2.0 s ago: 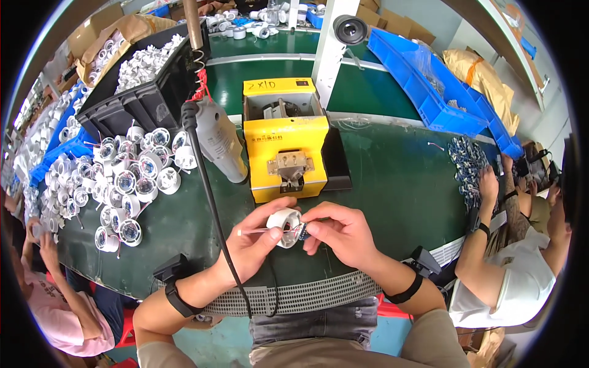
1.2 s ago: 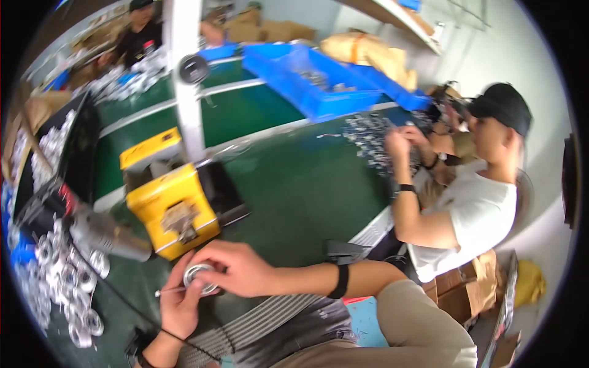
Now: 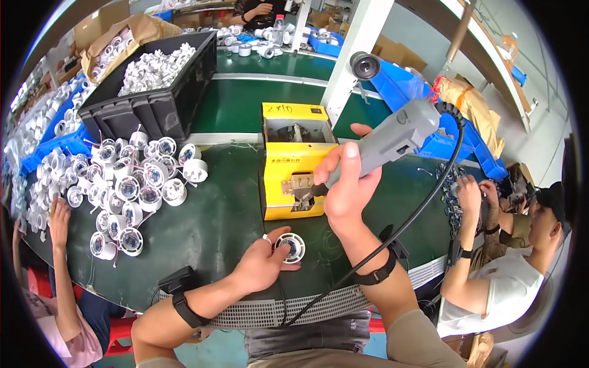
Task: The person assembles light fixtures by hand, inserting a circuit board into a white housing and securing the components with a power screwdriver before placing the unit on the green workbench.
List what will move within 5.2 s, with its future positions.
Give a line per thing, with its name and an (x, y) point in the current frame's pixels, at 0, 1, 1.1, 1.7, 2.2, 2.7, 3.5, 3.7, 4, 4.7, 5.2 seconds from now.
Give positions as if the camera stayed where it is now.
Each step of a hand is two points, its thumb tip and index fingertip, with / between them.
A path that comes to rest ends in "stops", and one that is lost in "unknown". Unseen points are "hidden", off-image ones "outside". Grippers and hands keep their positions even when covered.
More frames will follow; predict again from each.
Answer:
gray power screwdriver: (387, 143) (369, 202) (363, 202) (248, 164) stops
round white light housing: (289, 247) (291, 246) (289, 246) (245, 231) (174, 177) stops
round white light housing: hidden hidden hidden (433, 196) (401, 198) (335, 248) (300, 241) (302, 240) (305, 244) (306, 243) (300, 247)
left hand: (288, 245)/(290, 231) (289, 241)/(290, 231) (288, 241)/(289, 231) (241, 226)/(244, 212) (232, 253)/(229, 231) (295, 265)/(291, 224) (272, 236)/(290, 223) (275, 233)/(291, 221) (284, 243)/(294, 223) (283, 251)/(297, 216) (292, 262)/(290, 212)
right hand: (349, 143)/(351, 128) (325, 219)/(326, 189) (317, 222)/(321, 192) (351, 211)/(335, 180) (380, 194)/(384, 187) (324, 229)/(344, 194) (309, 252)/(313, 247) (307, 247)/(311, 244) (304, 247)/(307, 241) (304, 252)/(302, 241) (297, 259)/(304, 242)

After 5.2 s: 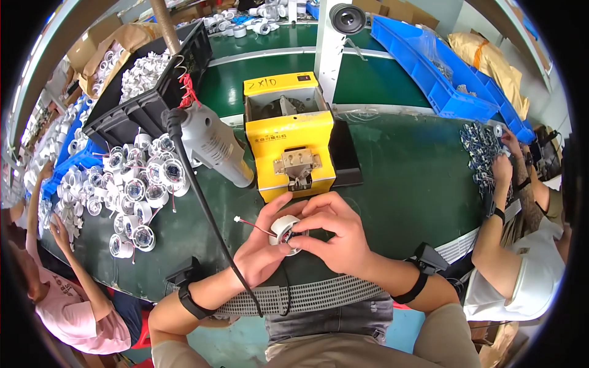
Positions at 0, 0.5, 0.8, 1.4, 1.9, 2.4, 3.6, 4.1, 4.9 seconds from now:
gray power screwdriver: (215, 145) (215, 145) (222, 144) (352, 107) (349, 113) (330, 177) (205, 158) stops
round white light housing: (286, 234) (287, 235) (287, 235) (287, 227) (287, 221) (289, 220) hidden hidden (197, 194)
round white light housing: hidden hidden hidden hidden hidden hidden (428, 149) (291, 229) (278, 226)
left hand: (287, 248)/(286, 193) (293, 234)/(297, 202) (285, 227)/(294, 213) unknown
right hand: (296, 243)/(300, 226) (301, 230)/(297, 215) (236, 184)/(245, 137) (331, 107)/(334, 86) (317, 124)/(322, 106) (299, 198)/(303, 160) (420, 150)/(430, 145) (287, 256)/(302, 226) (313, 224)/(314, 223)

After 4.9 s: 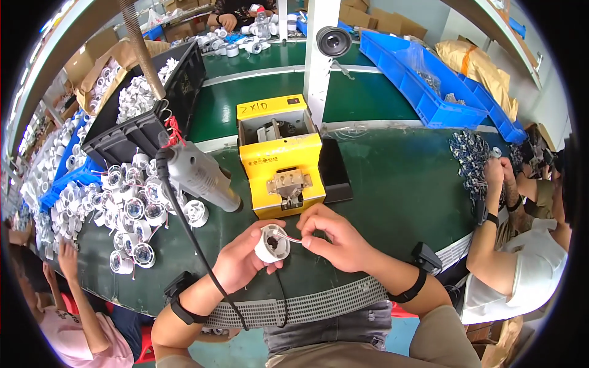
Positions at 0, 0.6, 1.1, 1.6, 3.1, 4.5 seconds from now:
gray power screwdriver: (201, 177) (201, 177) (201, 177) (201, 177) (354, 119) (324, 201)
left hand: (257, 229)/(283, 225) (264, 228)/(284, 219) (267, 235)/(272, 207) (274, 245)/(286, 218) (278, 244)/(280, 232) (282, 241)/(289, 231)
right hand: (306, 240)/(307, 239) (295, 246)/(300, 240) (303, 244)/(296, 234) (295, 247)/(296, 235) (315, 122)/(309, 112) (299, 224)/(292, 192)

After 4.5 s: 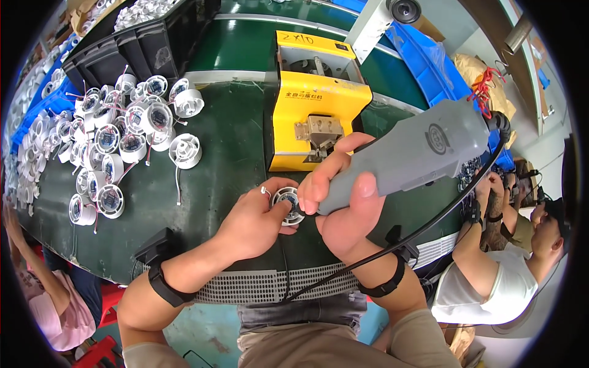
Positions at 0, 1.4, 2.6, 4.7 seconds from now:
gray power screwdriver: (400, 158) (242, 93) stops
round white light housing: (288, 205) (193, 114) stops
round white light housing: hidden (321, 213) (289, 214) hidden
left hand: (290, 200)/(297, 191) (311, 233)/(320, 186) (284, 217)/(302, 193) (256, 155)/(274, 147)
right hand: (372, 179)/(338, 142) (313, 236)/(313, 231) (318, 225)/(306, 221) unknown

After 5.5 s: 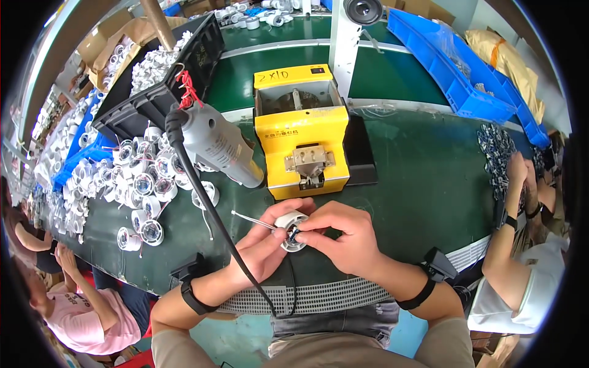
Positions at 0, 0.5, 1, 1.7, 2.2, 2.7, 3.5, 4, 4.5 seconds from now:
gray power screwdriver: (221, 145) (221, 145) (246, 118) (373, 94) (351, 168) (343, 173) (225, 150) stops
round white light housing: (292, 230) (295, 229) (293, 231) (299, 219) (297, 219) (296, 220) hidden hidden hidden
round white light housing: hidden hidden hidden hidden hidden hidden hidden (347, 175) (274, 226)
left hand: (283, 230)/(302, 200) (303, 236)/(303, 199) (294, 221)/(302, 207) (297, 217)/(303, 200) (295, 215)/(303, 202) (295, 215)/(304, 203) (171, 166)/(154, 138) (236, 206)/(253, 166) (269, 246)/(273, 202)
right hand: (304, 237)/(305, 224) (309, 219)/(309, 205) (223, 164)/(243, 109) (343, 101)/(338, 85) (334, 187)/(326, 142) (313, 200)/(312, 156) (413, 121)/(441, 110) (339, 174)/(368, 154) (290, 206)/(286, 170)

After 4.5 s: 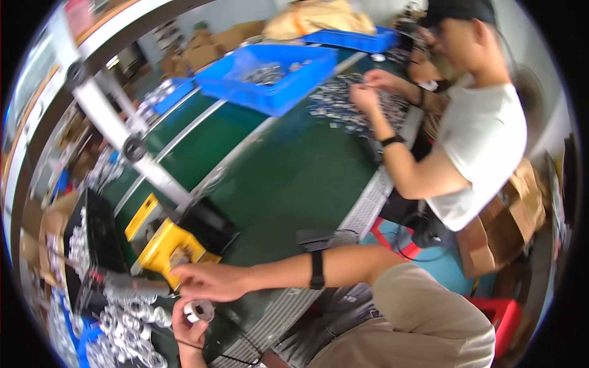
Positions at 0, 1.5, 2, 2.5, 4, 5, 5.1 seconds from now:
gray power screwdriver: (129, 285) (129, 285) (129, 285) (129, 285) (162, 247) (167, 289) (162, 285)
round white light housing: (199, 312) (187, 306) (200, 306) (208, 301) (222, 295) hidden hidden
left hand: (203, 324)/(190, 298) (182, 314)/(177, 296) (196, 315)/(185, 285) (209, 304)/(193, 282) (215, 294)/(218, 286) (203, 308)/(202, 295) (194, 309)/(192, 299)
right hand: (187, 296)/(173, 278) (208, 291)/(199, 287) (212, 306)/(203, 298) (213, 298)/(201, 287) (167, 268)/(161, 242) (178, 315)/(169, 281) (171, 312)/(158, 275)

